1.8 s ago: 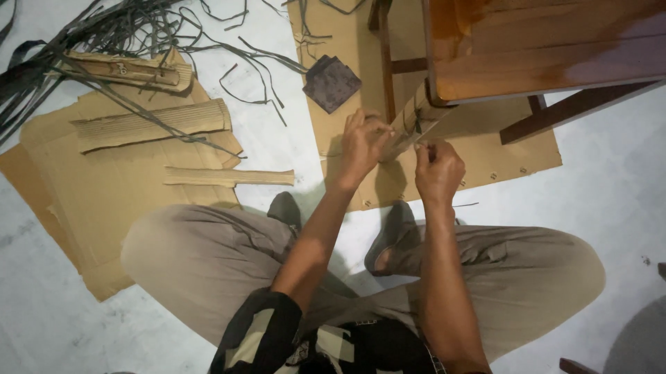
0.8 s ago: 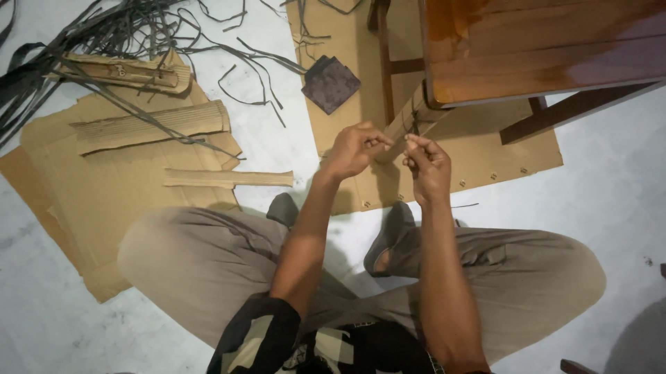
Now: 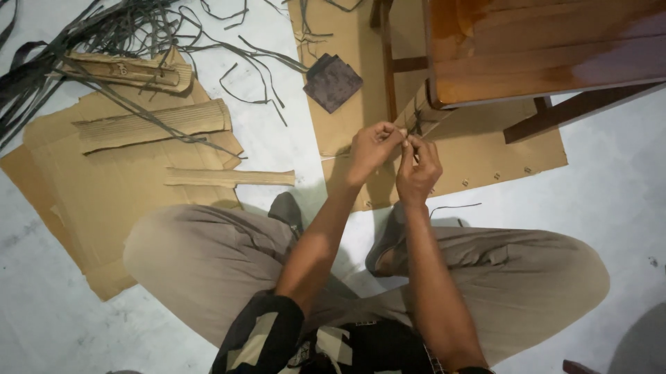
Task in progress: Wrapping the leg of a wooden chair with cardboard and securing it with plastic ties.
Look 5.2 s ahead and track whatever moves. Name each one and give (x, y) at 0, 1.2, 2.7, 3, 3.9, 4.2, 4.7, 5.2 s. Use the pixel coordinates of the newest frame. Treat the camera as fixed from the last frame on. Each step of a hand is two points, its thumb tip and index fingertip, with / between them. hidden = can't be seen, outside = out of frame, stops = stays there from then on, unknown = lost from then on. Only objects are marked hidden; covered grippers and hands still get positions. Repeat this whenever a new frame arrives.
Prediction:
left hand: (401, 134)/(402, 137) (402, 141)/(402, 129) (398, 131)/(402, 130) (400, 135)/(401, 133) (405, 141)/(404, 141) (399, 143)/(392, 147) (331, 136)/(324, 127) (309, 121)/(295, 109)
right hand: (408, 140)/(406, 138) (412, 141)/(411, 137) (413, 156)/(410, 159) (409, 157)/(408, 158) (397, 169)/(394, 170) (385, 180)/(383, 181) (337, 213)/(348, 193) (323, 216)/(342, 195)

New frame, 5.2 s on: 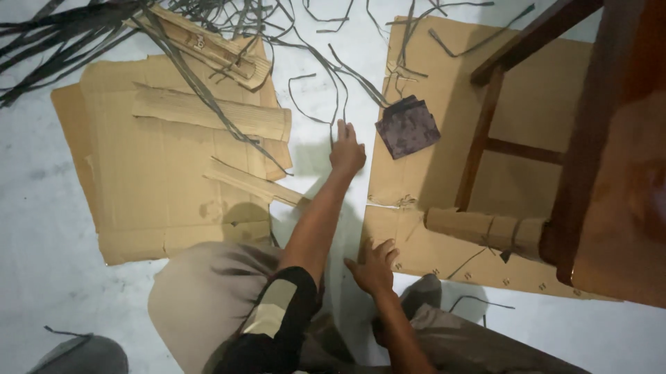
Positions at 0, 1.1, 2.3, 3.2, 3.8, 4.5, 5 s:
dark plastic tie: (346, 99) (421, 250) (529, 280) (485, 274) (476, 267) (472, 271) (472, 262)
left hand: (361, 145)/(350, 125) (403, 269)/(404, 261) (504, 272)/(520, 200) (481, 254)/(471, 235) (472, 254)/(469, 250) (468, 252)/(461, 242) (460, 244)/(460, 241)
right hand: (344, 259)/(371, 239) (436, 244)/(435, 236) (510, 227)/(500, 223) (488, 260)/(488, 257) (478, 246)/(477, 247) (473, 246)/(474, 249) (480, 253)/(475, 255)

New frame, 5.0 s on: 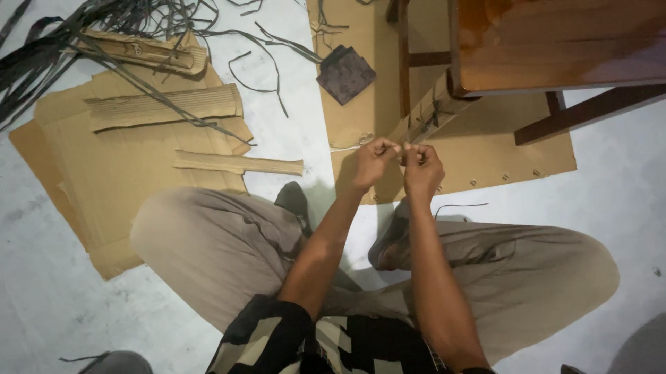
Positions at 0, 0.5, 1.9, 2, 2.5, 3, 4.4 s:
dark plastic tie: (402, 149) (400, 150) (403, 144) (403, 143) (406, 133) (406, 135) (409, 139)
left hand: (397, 148)/(397, 147) (392, 154)/(390, 153) (396, 143)/(402, 137) (393, 140)/(396, 138) (387, 123)/(387, 126) (385, 136)/(386, 142) (400, 134)/(402, 139)
right hand: (412, 147)/(410, 151) (412, 148)/(409, 142) (406, 149)/(407, 146) (409, 150)/(410, 145) (424, 146)/(426, 149) (420, 151)/(418, 142) (408, 144)/(409, 139)

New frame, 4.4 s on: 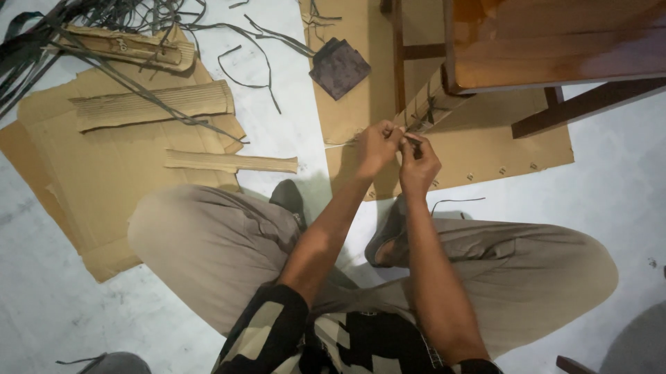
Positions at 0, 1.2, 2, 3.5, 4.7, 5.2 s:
dark plastic tie: (406, 136) (402, 130) (398, 133) (404, 135) (395, 126) (395, 126)
left hand: (397, 131)/(399, 136) (398, 129)/(399, 132) (390, 136)/(397, 131) (405, 135)/(401, 136) (333, 168)/(334, 171) (288, 117)/(281, 104)
right hand: (405, 141)/(407, 136) (404, 137)/(401, 132) (405, 137)/(402, 131) (400, 156)/(398, 157) (334, 200)/(340, 183) (315, 207)/(325, 182)

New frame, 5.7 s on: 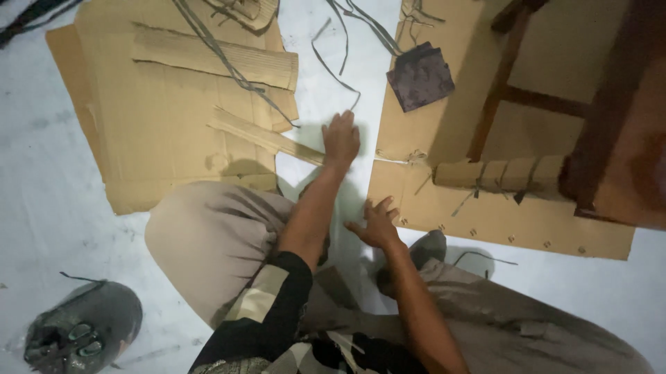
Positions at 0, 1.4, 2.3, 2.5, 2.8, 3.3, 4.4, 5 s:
dark plastic tie: (342, 83) (456, 222) (484, 181) (482, 182) (474, 189) (468, 210) (462, 207) (468, 217)
left hand: (355, 129)/(352, 114) (413, 217)/(413, 214) (460, 170)/(463, 172) (465, 163)/(465, 164) (453, 176)/(452, 172) (462, 203)/(459, 199) (452, 208)/(450, 205) (452, 206)/(453, 205)
right hand: (347, 224)/(370, 202) (475, 221)/(471, 217) (499, 183)/(490, 181) (494, 184)/(484, 188) (498, 191)/(490, 193) (468, 208)/(463, 209) (460, 199)/(463, 200) (465, 211)/(464, 210)

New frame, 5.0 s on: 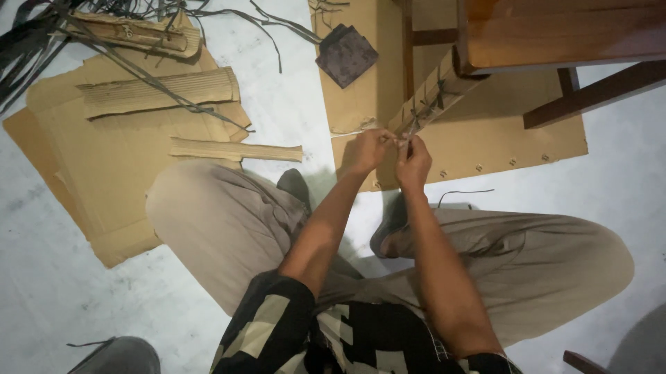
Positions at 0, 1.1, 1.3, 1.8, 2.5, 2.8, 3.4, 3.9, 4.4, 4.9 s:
left hand: (391, 142)/(393, 143) (378, 116)/(393, 134) (385, 121)/(390, 137) (387, 141)/(393, 138) (376, 124)/(379, 124) (379, 117)/(382, 122) (385, 137)/(390, 133) (391, 139)/(390, 139) (397, 129)/(398, 128) (398, 129)/(399, 129)
right hand: (402, 142)/(401, 141) (404, 142)/(400, 143) (402, 140)/(405, 139) (400, 140)/(401, 140) (413, 140)/(415, 141) (412, 143)/(414, 145) (413, 145)/(412, 141) (403, 135)/(401, 132) (402, 135)/(401, 132) (406, 131)/(410, 133)

